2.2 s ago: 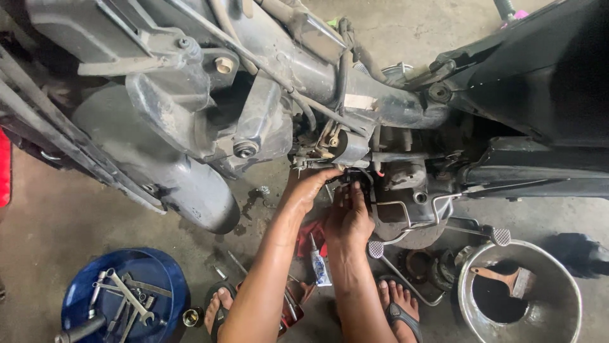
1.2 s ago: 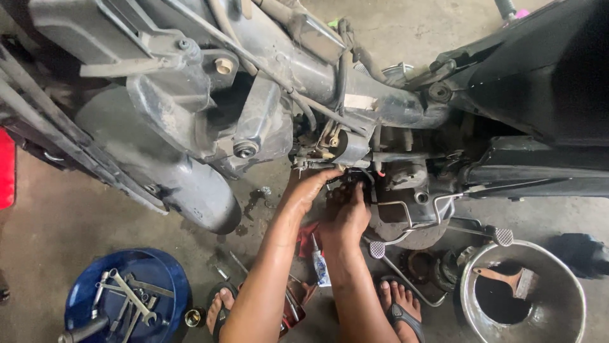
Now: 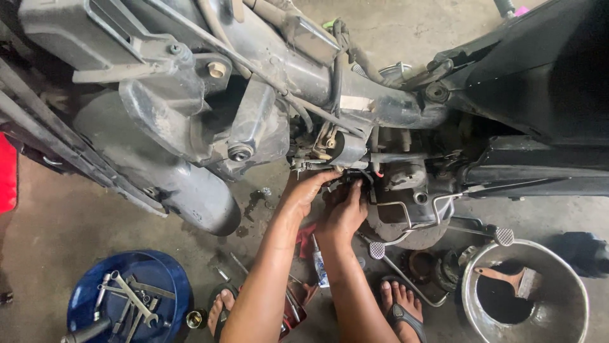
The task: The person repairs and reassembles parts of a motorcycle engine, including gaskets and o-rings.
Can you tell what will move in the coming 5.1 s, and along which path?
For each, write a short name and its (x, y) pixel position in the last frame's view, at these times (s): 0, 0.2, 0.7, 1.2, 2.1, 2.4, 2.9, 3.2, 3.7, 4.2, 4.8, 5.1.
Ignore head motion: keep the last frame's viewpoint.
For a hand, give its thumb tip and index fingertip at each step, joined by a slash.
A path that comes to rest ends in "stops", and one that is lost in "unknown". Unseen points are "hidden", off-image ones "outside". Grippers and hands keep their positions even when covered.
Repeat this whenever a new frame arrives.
left hand: (336, 174)/(339, 169) (336, 173)/(339, 167) (338, 175)/(324, 161) (335, 175)/(339, 169) (338, 176)/(340, 177) stops
right hand: (360, 181)/(347, 189) (359, 182)/(344, 192) (359, 182)/(350, 180) (356, 184)/(349, 187) (369, 188)/(363, 184) (368, 188)/(361, 185) (354, 186)/(352, 188) (353, 186)/(347, 188) (352, 187)/(349, 187) (353, 187)/(348, 190) (349, 185)/(346, 183) (354, 187)/(346, 183)

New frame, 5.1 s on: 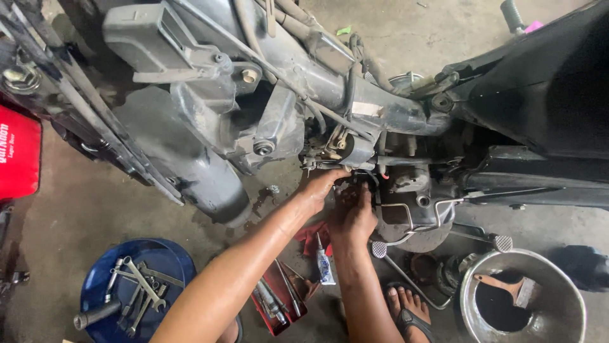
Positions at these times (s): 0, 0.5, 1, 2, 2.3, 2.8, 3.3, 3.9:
left hand: (347, 173)/(353, 176) (347, 174)/(351, 175) (349, 174)/(353, 176) (348, 174)/(352, 177) (347, 175)/(351, 177) (348, 176)/(353, 176) (345, 175)/(351, 177) (344, 177)/(336, 167)
right hand: (367, 189)/(359, 184) (367, 186)/(359, 189) (367, 186)/(360, 190) (365, 186)/(362, 186) (367, 188)/(362, 187) (364, 192)/(361, 191) (362, 197)/(357, 199) (360, 197)/(357, 200)

